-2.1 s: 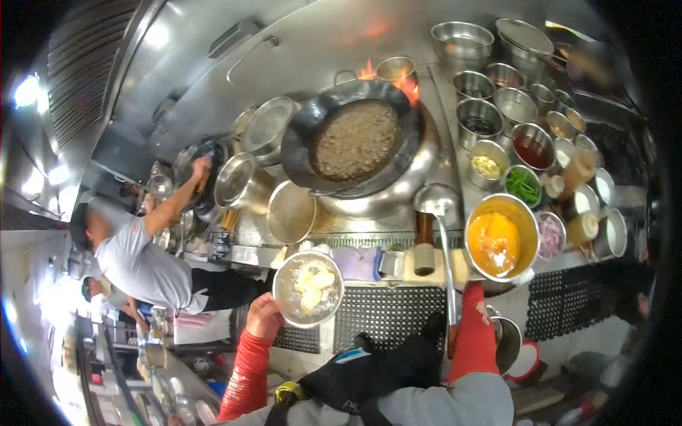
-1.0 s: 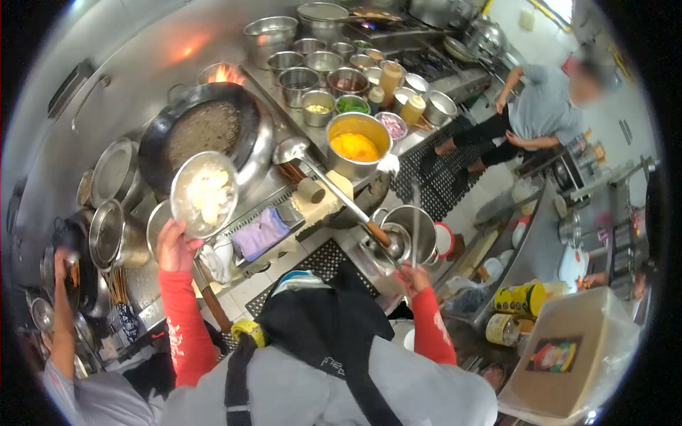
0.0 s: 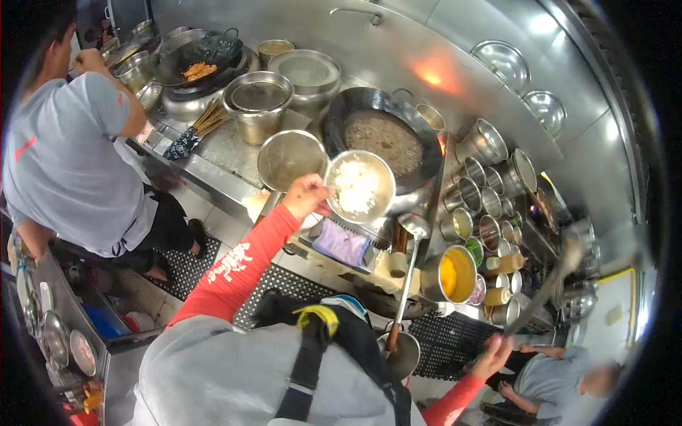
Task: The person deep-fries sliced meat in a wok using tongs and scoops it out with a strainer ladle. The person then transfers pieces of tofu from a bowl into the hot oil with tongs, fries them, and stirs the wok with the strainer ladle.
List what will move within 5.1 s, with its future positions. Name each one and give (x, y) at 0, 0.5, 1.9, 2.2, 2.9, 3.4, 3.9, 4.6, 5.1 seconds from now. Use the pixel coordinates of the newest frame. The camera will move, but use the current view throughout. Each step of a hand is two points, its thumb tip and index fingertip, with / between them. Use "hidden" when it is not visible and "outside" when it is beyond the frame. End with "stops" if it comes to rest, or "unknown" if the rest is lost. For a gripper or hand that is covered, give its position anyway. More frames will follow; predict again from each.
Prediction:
small steel bowl: (359, 186) (368, 168) (347, 147) (336, 142) (330, 140) (342, 135) (347, 139) (352, 136) (344, 141)
long metal tongs: (536, 301) (468, 212) (451, 160) (436, 173) (443, 165) (431, 163) (429, 157) (432, 160) (433, 139)
left hand: (331, 189)/(325, 192) (339, 163)/(334, 165) (320, 143)/(317, 144) (312, 143)/(308, 146) (308, 139)/(304, 141) (317, 137)/(310, 141) (321, 141)/(315, 143) (326, 139)/(321, 143) (320, 144)/(313, 148)
right hand: (499, 341)/(506, 331) (495, 237)/(504, 215) (488, 189)/(495, 173) (464, 194)/(472, 182) (479, 194)/(485, 175) (463, 184)/(471, 159) (466, 180)/(474, 162) (466, 171)/(471, 156) (472, 163)/(478, 147)

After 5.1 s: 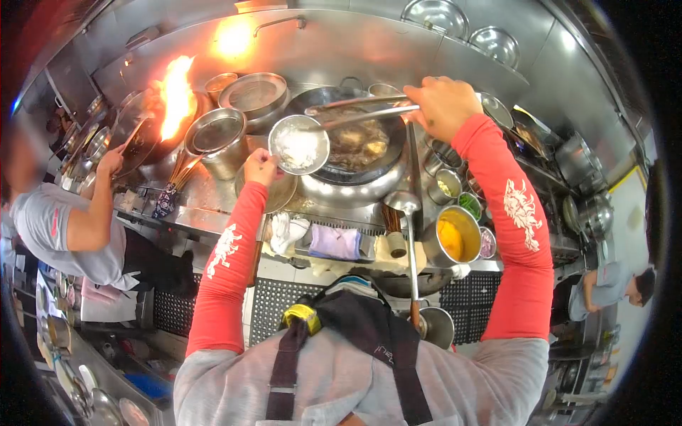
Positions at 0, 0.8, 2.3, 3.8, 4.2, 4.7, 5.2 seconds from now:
small steel bowl: (298, 145) (298, 143) (302, 137) (318, 157) (241, 259) (194, 312) (125, 351)
long metal tongs: (368, 109) (361, 128) (365, 105) (428, 301) hidden hidden hidden
left hand: (277, 155)/(272, 161) (278, 156)/(274, 162) (279, 147)/(274, 153) (285, 179)/(284, 182) (221, 292)/(223, 288) (177, 329)/(180, 333) (128, 368)/(131, 370)
right hand: (414, 116)/(415, 98) (413, 126)/(420, 117) (424, 114)/(423, 98) (431, 319)/(430, 325) (417, 283)/(421, 281) (418, 240)/(429, 231) (195, 243)/(191, 222)

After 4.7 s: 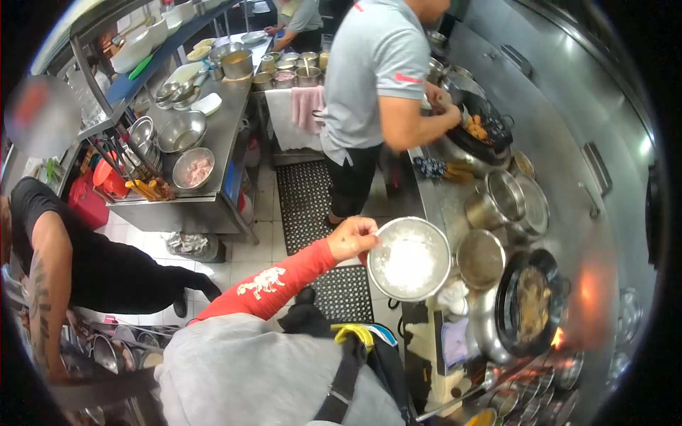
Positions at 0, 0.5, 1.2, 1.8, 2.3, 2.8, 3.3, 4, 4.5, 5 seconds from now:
small steel bowl: (409, 259) (307, 169) (149, 267) hidden hidden hidden hidden hidden hidden hidden
mesh strainer ladle with wooden handle: (480, 260) (480, 260) (480, 260) (480, 260) (480, 260) (480, 260) (480, 260) (480, 260) (494, 261) (554, 288)
left hand: (379, 241)/(374, 244) (281, 171)/(279, 176) (159, 287)/(162, 288) (136, 253)/(137, 250) (361, 250)/(360, 251) (390, 339)/(391, 330) (411, 344)/(409, 335) (423, 281)/(422, 290) (426, 281)/(435, 278) (507, 284)/(521, 277)
right hand: (475, 405)/(484, 410) (479, 247)/(495, 239) (332, 151)/(330, 135) (332, 170)/(328, 160) (406, 316)/(411, 311) (412, 343)/(408, 341) (426, 384)/(426, 381) (424, 384)/(424, 382) (391, 388)/(390, 389) (357, 408)/(355, 409)

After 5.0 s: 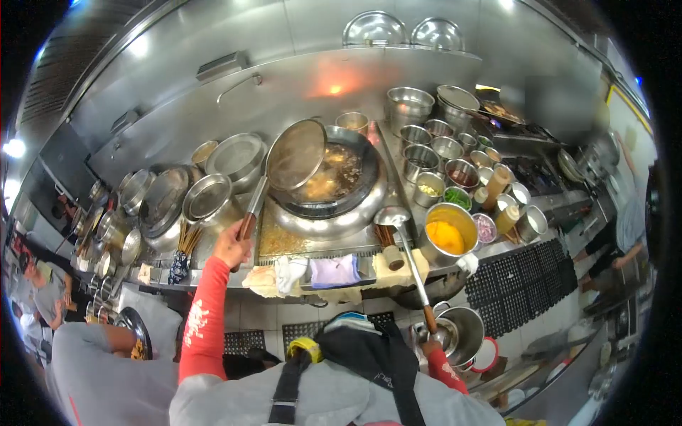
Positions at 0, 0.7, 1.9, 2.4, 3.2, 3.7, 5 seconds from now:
mesh strainer ladle with wooden handle: (294, 157) (328, 146) (329, 141) (310, 147) (318, 164) (336, 149) (333, 159)
left hand: (252, 244)/(251, 222) (297, 199)/(299, 190) (293, 193)/(294, 184) (282, 199)/(285, 190) (275, 217)/(278, 206) (293, 198)/(297, 183) (297, 197)/(297, 197)
right hand: (420, 344)/(423, 344) (430, 358)/(430, 357) (431, 375)/(434, 375) (431, 359)/(428, 364) (427, 369)/(425, 368) stops

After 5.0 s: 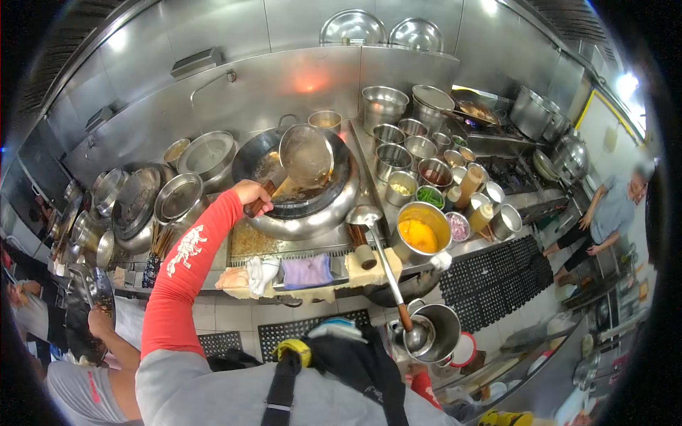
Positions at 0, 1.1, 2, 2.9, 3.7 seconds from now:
mesh strainer ladle with wooden handle: (305, 158) (218, 202) (269, 161) (272, 148) (278, 185)
left hand: (268, 198)/(268, 197) (226, 268)/(226, 262) (244, 209)/(244, 209) (251, 189)/(254, 191) (223, 240)/(228, 218)
right hand: (409, 368)/(406, 366) (404, 357)/(405, 356) (410, 363)/(410, 366) (393, 354)/(395, 355) (396, 346)/(397, 347)

